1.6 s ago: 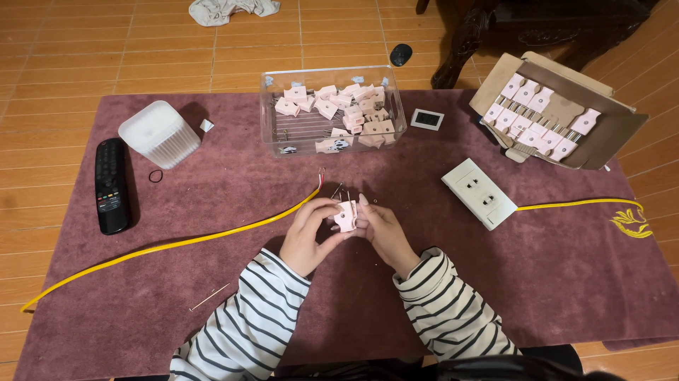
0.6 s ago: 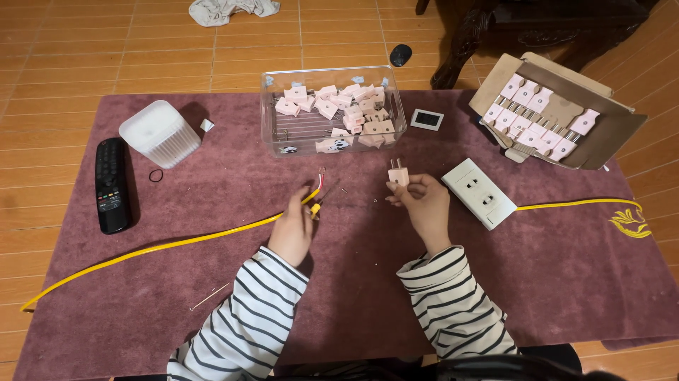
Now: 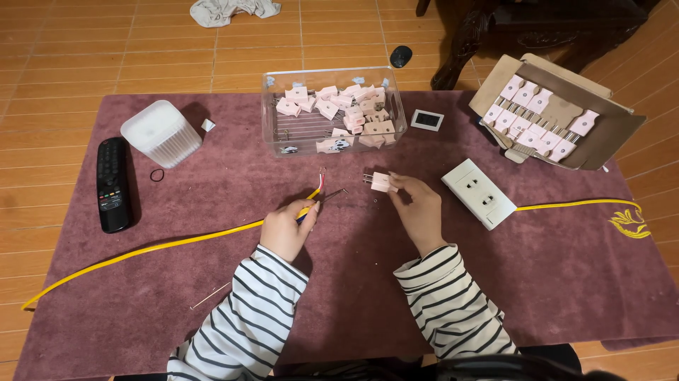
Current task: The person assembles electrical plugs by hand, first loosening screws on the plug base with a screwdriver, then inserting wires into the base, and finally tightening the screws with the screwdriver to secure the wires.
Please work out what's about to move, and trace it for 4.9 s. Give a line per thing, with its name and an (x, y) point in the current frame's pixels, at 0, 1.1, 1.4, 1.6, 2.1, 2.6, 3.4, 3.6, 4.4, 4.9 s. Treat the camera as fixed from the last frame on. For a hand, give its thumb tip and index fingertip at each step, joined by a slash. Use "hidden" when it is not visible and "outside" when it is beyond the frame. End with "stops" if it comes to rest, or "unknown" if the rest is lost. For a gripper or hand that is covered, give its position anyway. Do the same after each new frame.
pink two-pin plug: (382, 183) (366, 192) (366, 192) (366, 192) (370, 185) (394, 173) (377, 185) (375, 186) (379, 187) (361, 197)
yellow and blue screwdriver: (311, 208) (320, 213) (321, 214) (319, 214) (317, 213) (341, 217) (335, 215) (333, 215) (328, 214) (339, 239)
left hand: (315, 208)/(312, 203) (323, 216)/(327, 210) (326, 216)/(328, 210) (324, 214)/(327, 210) (319, 214)/(323, 208) (341, 224)/(344, 212) (334, 222)/(340, 209) (333, 221)/(338, 209) (328, 218)/(331, 204) (344, 235)/(349, 213)
right hand: (389, 192)/(390, 182) (376, 196)/(375, 192) (375, 196)/(374, 193) (376, 196)/(375, 192) (379, 193)/(374, 181) (394, 182)/(394, 175) (379, 195)/(379, 189) (378, 197)/(377, 191) (384, 188)/(378, 187) (361, 211)/(364, 199)

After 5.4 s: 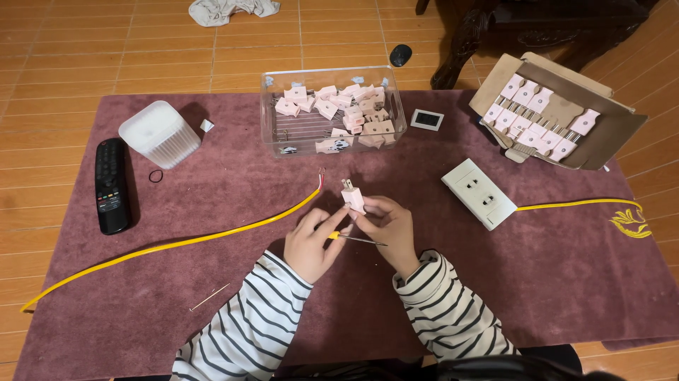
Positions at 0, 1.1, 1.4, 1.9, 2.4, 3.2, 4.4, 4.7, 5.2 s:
pink two-pin plug: (353, 200) (347, 217) (353, 225) (351, 222) (374, 193) (375, 189) stops
yellow and blue screwdriver: (337, 236) (310, 224) (315, 227) (311, 226) (305, 203) (336, 225) (332, 229) (330, 221) (334, 228)
left hand: (344, 231)/(348, 210) (343, 226)/(340, 215) (348, 237)/(347, 224) (345, 234)/(341, 223) (317, 212)/(315, 191) (337, 230)/(338, 220) (337, 231)/(334, 225) (330, 229)/(339, 221) (335, 236)/(339, 221)
right hand: (351, 216)/(361, 198) (351, 229)/(351, 213) (356, 237)/(353, 226) (352, 237)/(348, 225) (372, 204)/(372, 191) (372, 201)/(385, 189) (368, 207)/(376, 194) (369, 206)/(379, 195) (373, 201)/(379, 190)

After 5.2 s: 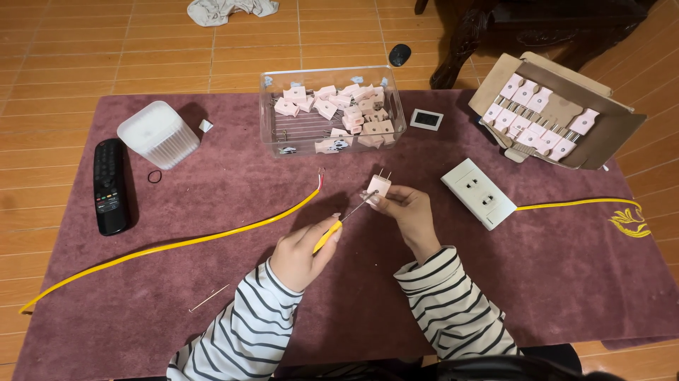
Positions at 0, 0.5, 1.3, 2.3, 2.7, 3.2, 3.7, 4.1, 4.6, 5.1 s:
left hand: (335, 236)/(339, 220) (331, 229)/(331, 219) (335, 227)/(342, 216) (336, 229)/(342, 219) (332, 228)/(344, 219) (340, 230)/(351, 228) (326, 223)/(356, 239) (328, 226)/(340, 228) (334, 220)/(336, 206) (334, 227)/(358, 235)

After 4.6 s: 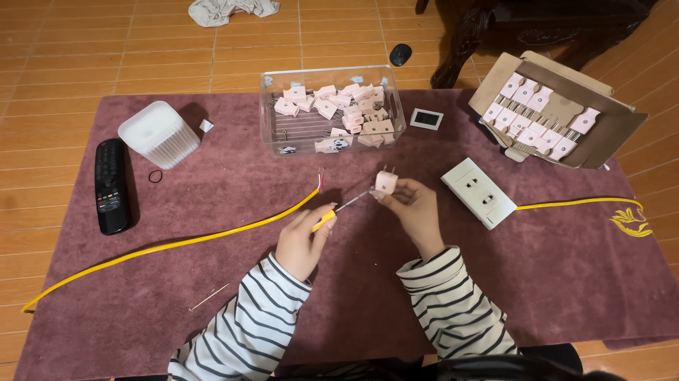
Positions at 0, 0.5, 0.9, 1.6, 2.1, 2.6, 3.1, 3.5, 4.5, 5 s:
pink two-pin plug: (385, 183) (384, 185) (383, 188) (383, 186) (352, 208) (339, 217) (336, 222) (340, 221) (366, 202) (361, 201)
yellow and blue screwdriver: (330, 216) (342, 233) (336, 234) (333, 220) (320, 216) (320, 216) (320, 216) (320, 216) (320, 216) (322, 200)
left hand: (332, 221)/(335, 207) (333, 228)/(357, 235) (325, 226)/(354, 240) (336, 229)/(333, 213) (347, 232)/(342, 202) (344, 232)/(329, 203) (340, 232)/(328, 206) (346, 241)/(333, 207) (309, 211)/(313, 196) (323, 214)/(319, 193)
right hand: (379, 199)/(388, 184) (375, 199)/(379, 187) (373, 203)/(382, 188) (381, 201)/(390, 186) (347, 226)/(352, 205) (349, 219)/(344, 197) (342, 237)/(342, 201) (344, 240)/(347, 203) (366, 221)/(367, 186) (357, 217)/(369, 197)

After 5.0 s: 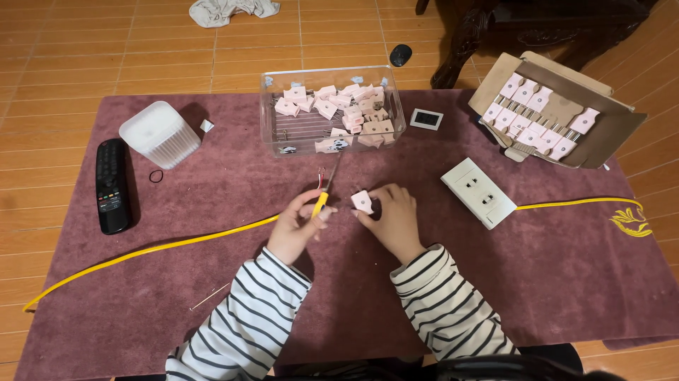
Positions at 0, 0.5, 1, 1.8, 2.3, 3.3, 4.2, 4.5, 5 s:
pink two-pin plug: (362, 201) (366, 198) (365, 198) (360, 201) (361, 200) (355, 209) (436, 158) (560, 107) (551, 113)
yellow and blue screwdriver: (323, 200) (341, 225) (345, 219) (349, 224) (349, 220) (341, 230) (328, 204) (332, 206) (334, 209)
left hand: (323, 213)/(319, 193) (340, 238)/(338, 215) (340, 242)/(338, 219) (344, 249)/(347, 224) (344, 241)/(350, 220) (337, 251)/(339, 227) (328, 217)/(326, 196) (333, 220)/(332, 201) (334, 222)/(334, 203)
right hand: (357, 217)/(369, 197) (361, 208)/(364, 190) (361, 208)/(364, 191) (364, 212)/(366, 192) (362, 212)/(366, 192) (354, 222)/(356, 202) (459, 162)/(457, 155) (569, 112)/(580, 102) (561, 115)/(562, 114)

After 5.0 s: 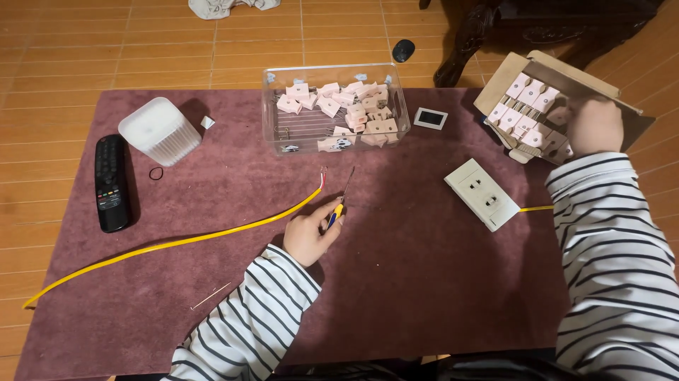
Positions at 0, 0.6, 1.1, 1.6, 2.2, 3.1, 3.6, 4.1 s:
pink two-pin plug: (559, 112) (551, 112) (551, 109) (571, 103) (560, 110) stops
yellow and blue screwdriver: (338, 210) (340, 211) (341, 213) (340, 214) (334, 205) (305, 192) (305, 191) (330, 200)
pink two-pin plug: (298, 90) (298, 90) (298, 90) (298, 90) (298, 90) (294, 90) (361, 112) (389, 179)
left hand: (338, 222)/(337, 202) (339, 224)/(340, 204) (340, 226)/(341, 206) (339, 227)/(340, 206) (333, 217)/(328, 193) (308, 207)/(303, 186) (308, 206)/(305, 186) (330, 217)/(329, 193)
right hand: (568, 113)/(569, 113) (560, 123)/(563, 120) (546, 124)/(560, 106) (558, 110)/(576, 109) (519, 88)/(540, 74) (295, 114)/(287, 94) (361, 112)/(367, 106) (399, 186)/(387, 174)

